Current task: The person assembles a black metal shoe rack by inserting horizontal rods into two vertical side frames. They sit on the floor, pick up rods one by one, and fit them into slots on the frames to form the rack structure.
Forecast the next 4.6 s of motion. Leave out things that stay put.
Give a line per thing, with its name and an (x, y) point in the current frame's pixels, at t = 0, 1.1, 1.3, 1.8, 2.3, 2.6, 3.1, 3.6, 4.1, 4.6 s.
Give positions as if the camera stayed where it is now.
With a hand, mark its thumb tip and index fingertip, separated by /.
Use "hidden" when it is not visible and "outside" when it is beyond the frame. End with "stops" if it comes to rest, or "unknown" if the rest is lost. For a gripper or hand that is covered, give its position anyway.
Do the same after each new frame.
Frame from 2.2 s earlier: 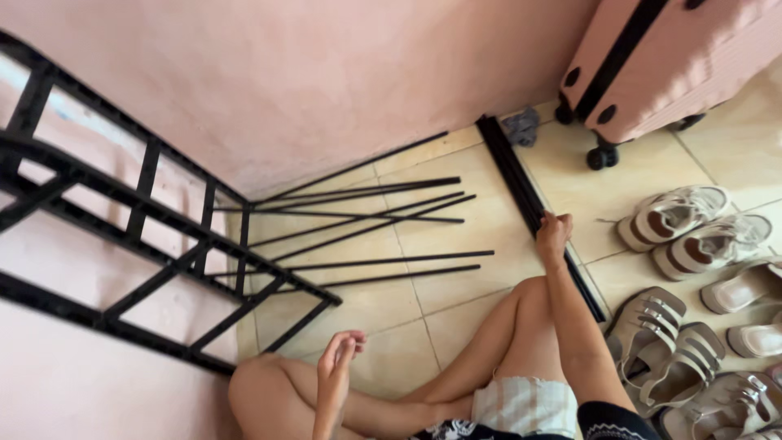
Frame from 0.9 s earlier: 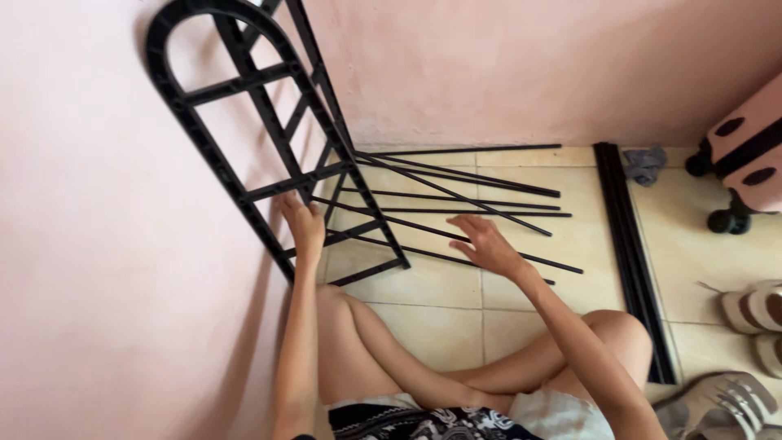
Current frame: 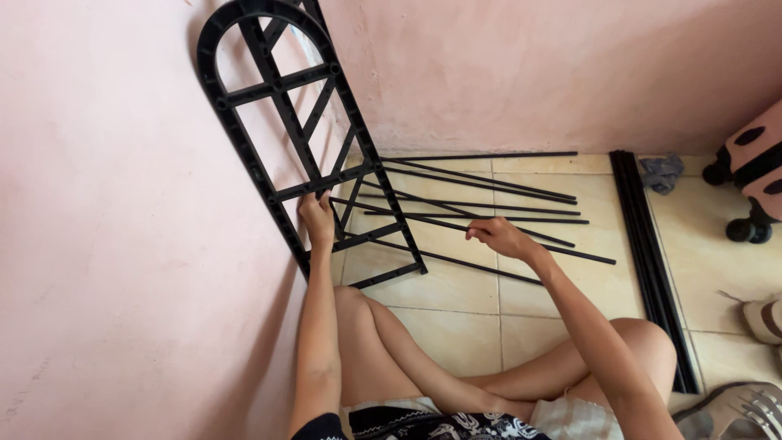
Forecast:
thin black rod: (472, 230) (680, 251) (685, 267) (676, 277) hidden hidden hidden hidden hidden hidden
thin black rod: (440, 258) (440, 258) (440, 258) (440, 258) (440, 258) (440, 258) (440, 258) (457, 255) (472, 248) (475, 248)
right hand: (473, 231)/(470, 235) (683, 263)/(689, 247) (685, 281)/(694, 266) (673, 292)/(683, 277) (670, 288)/(682, 281) (670, 287)/(683, 279) (512, 243)/(511, 235) (450, 254)/(448, 251) (449, 248)/(447, 252) (449, 245)/(450, 243)

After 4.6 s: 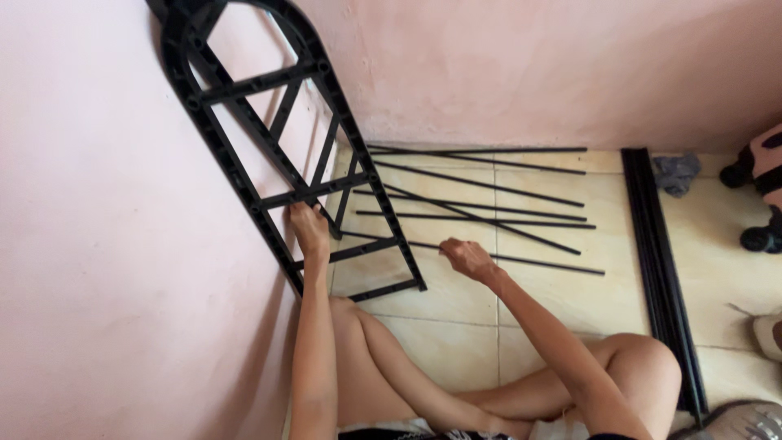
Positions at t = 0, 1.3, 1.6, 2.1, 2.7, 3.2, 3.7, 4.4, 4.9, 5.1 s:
black arched side frame: (286, 105) (292, 92) (294, 90) (283, 88) (269, 87) (264, 84) (265, 87) (262, 86) (258, 85) (257, 82)
thin black rod: (470, 253) (517, 250) (621, 235) (675, 277) (653, 267) (604, 242) stops
thin black rod: (479, 159) (479, 159) (479, 159) (479, 159) (479, 159) (479, 159) (479, 152) (483, 167) (500, 158) (493, 169)
left hand: (317, 205)/(301, 190) (317, 196)/(298, 177) (323, 198)/(309, 180) (322, 200)/(311, 186) (312, 200)/(304, 195) (308, 191)/(301, 183) (314, 186)/(304, 176) (310, 189)/(297, 177) (304, 199)/(294, 179) (302, 201)/(290, 179)
right hand: (443, 250)/(444, 248) (490, 240)/(484, 248) (614, 234)/(617, 224) (667, 265)/(674, 254) (639, 245)/(645, 233) (466, 154)/(463, 138) (457, 153)/(457, 150) (454, 166)/(456, 168) (461, 155)/(473, 153) (459, 162)/(467, 168)

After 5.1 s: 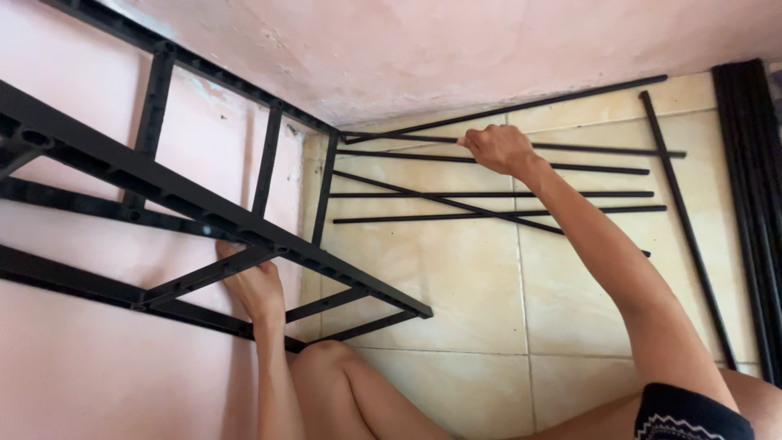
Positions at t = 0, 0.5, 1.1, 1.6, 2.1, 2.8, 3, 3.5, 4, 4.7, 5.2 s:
black arched side frame: (149, 127) (154, 132) (145, 130) (151, 134) (150, 132) (166, 136) (160, 134) (152, 127) (160, 143) stops
thin black rod: (511, 144) (515, 146) (512, 148) (527, 155) (524, 165) (539, 190) (533, 210) (515, 145) (497, 133) stops
small bunch of black rods: (491, 193) (491, 193) (491, 193) (491, 193) (491, 193) (491, 193) (491, 193) (491, 193) (491, 193) (494, 188) (490, 224)
left hand: (258, 256)/(232, 236) (256, 259)/(237, 242) (252, 256)/(235, 244) (251, 254)/(244, 251) (254, 253)/(243, 249) (252, 254)/(241, 246) (249, 255)/(235, 244) (252, 248)/(241, 244) (267, 245)/(237, 238) (259, 250)/(247, 248) (260, 247)/(262, 258)
right hand: (462, 143)/(477, 147) (455, 138)/(484, 151) (462, 146)/(475, 146) (454, 141)/(485, 153) (463, 161)/(471, 157) (476, 181)/(483, 176) (469, 191)/(480, 191) (460, 146)/(459, 141) (457, 160)/(446, 135) (442, 214)/(450, 183) (461, 256)/(461, 230)

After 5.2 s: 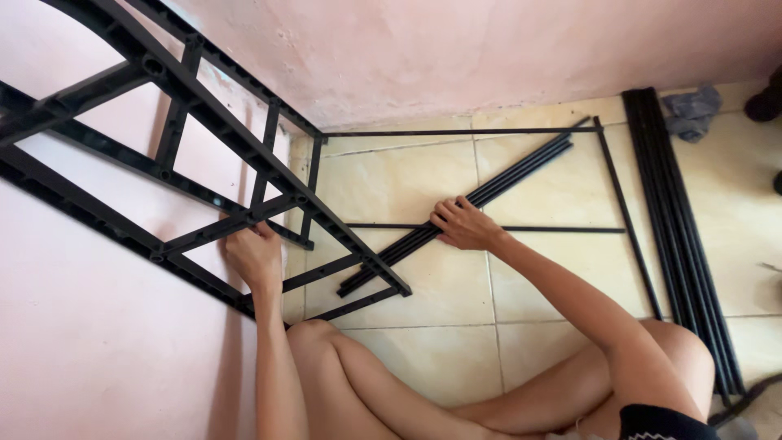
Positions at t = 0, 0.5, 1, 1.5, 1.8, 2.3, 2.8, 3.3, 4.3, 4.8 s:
black arched side frame: (178, 108) (191, 116) (193, 112) (210, 109) (208, 108) (190, 109) (207, 98) (185, 110) stops
small bunch of black rods: (462, 210) (476, 244) (487, 239) (579, 153) (608, 181) (563, 178) outside (748, 205) (710, 252) hidden
large pile of black rods: (678, 232) (678, 232) (678, 232) (678, 232) (678, 232) (678, 232) (678, 232) (678, 232) (622, 251) (635, 258)
left hand: (259, 221)/(259, 232) (265, 222)/(252, 221) (265, 219)/(242, 217) (272, 218)/(257, 223) (268, 221)/(247, 217) (270, 227)/(242, 229) (266, 217)/(249, 213) (515, 296)/(513, 287) (658, 255)/(648, 251) (650, 267)/(653, 276)
right hand: (438, 238)/(438, 214) (444, 231)/(442, 224) (463, 222)/(457, 214) (556, 140)/(565, 137) (578, 151)/(581, 148) (528, 164)/(529, 171) (773, 41)/outside (716, 174)/(744, 183) (664, 232)/(691, 209) (659, 263)/(680, 226)

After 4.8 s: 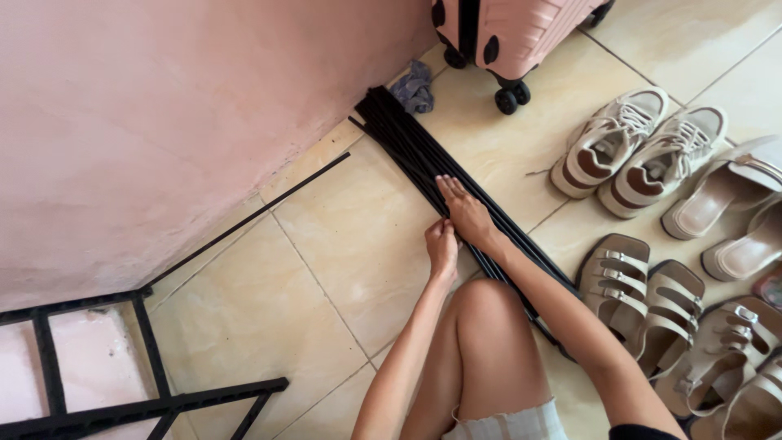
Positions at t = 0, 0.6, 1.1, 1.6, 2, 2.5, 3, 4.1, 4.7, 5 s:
thin black rod: (249, 220) (249, 220) (249, 220) (249, 220) (249, 220) (249, 220) (249, 220) (247, 239) (234, 233) (226, 230)
left hand: (449, 218)/(458, 222) (454, 219)/(439, 211) (448, 198)/(424, 190) (463, 238)/(445, 217) (484, 253)/(465, 241) (475, 246)/(452, 228) (254, 277)/(255, 276) (152, 309)/(129, 324) (164, 321)/(140, 333) (177, 292)/(154, 309)
right hand: (454, 210)/(443, 175) (448, 196)/(447, 164) (457, 202)/(441, 178) (520, 268)/(527, 229) (551, 338)/(548, 267) (549, 317)/(552, 260) (470, 276)/(462, 249) (300, 207)/(290, 205) (270, 201)/(267, 198) (257, 204)/(249, 194)

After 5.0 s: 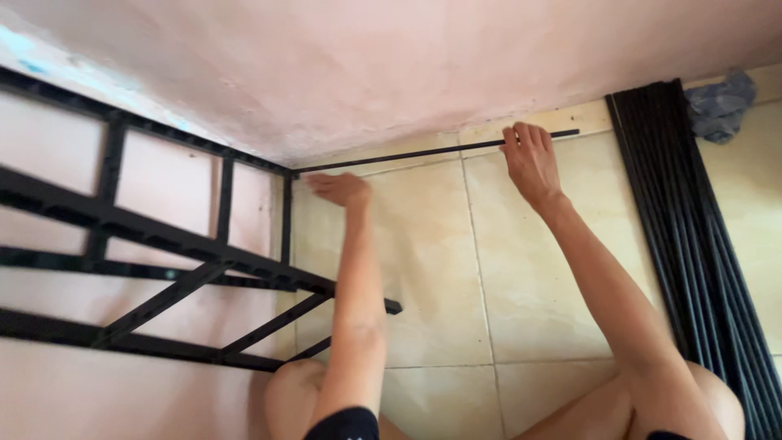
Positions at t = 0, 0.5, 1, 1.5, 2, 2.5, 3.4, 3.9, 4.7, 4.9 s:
black arched side frame: (161, 302) (161, 302) (182, 297) (230, 320) (572, 310) outside outside outside outside outside
black arched side frame: (108, 189) (108, 189) (108, 189) (160, 205) (187, 174) (209, 199) stops
left hand: (344, 175)/(318, 178) (273, 340)/(245, 332) (224, 364)/(179, 360) (204, 289)/(180, 260) (236, 219)/(217, 215) (352, 241)/(324, 237) (540, 156)/(550, 138) (534, 143)/(543, 127) stops
right hand: (504, 149)/(506, 135) (384, 281)/(381, 251) (322, 272)/(322, 260) (363, 291)/(367, 279) (605, 298)/(614, 296) (774, 277)/outside outside (752, 240)/(767, 228) (753, 232)/(765, 220) (758, 234)/(768, 221)

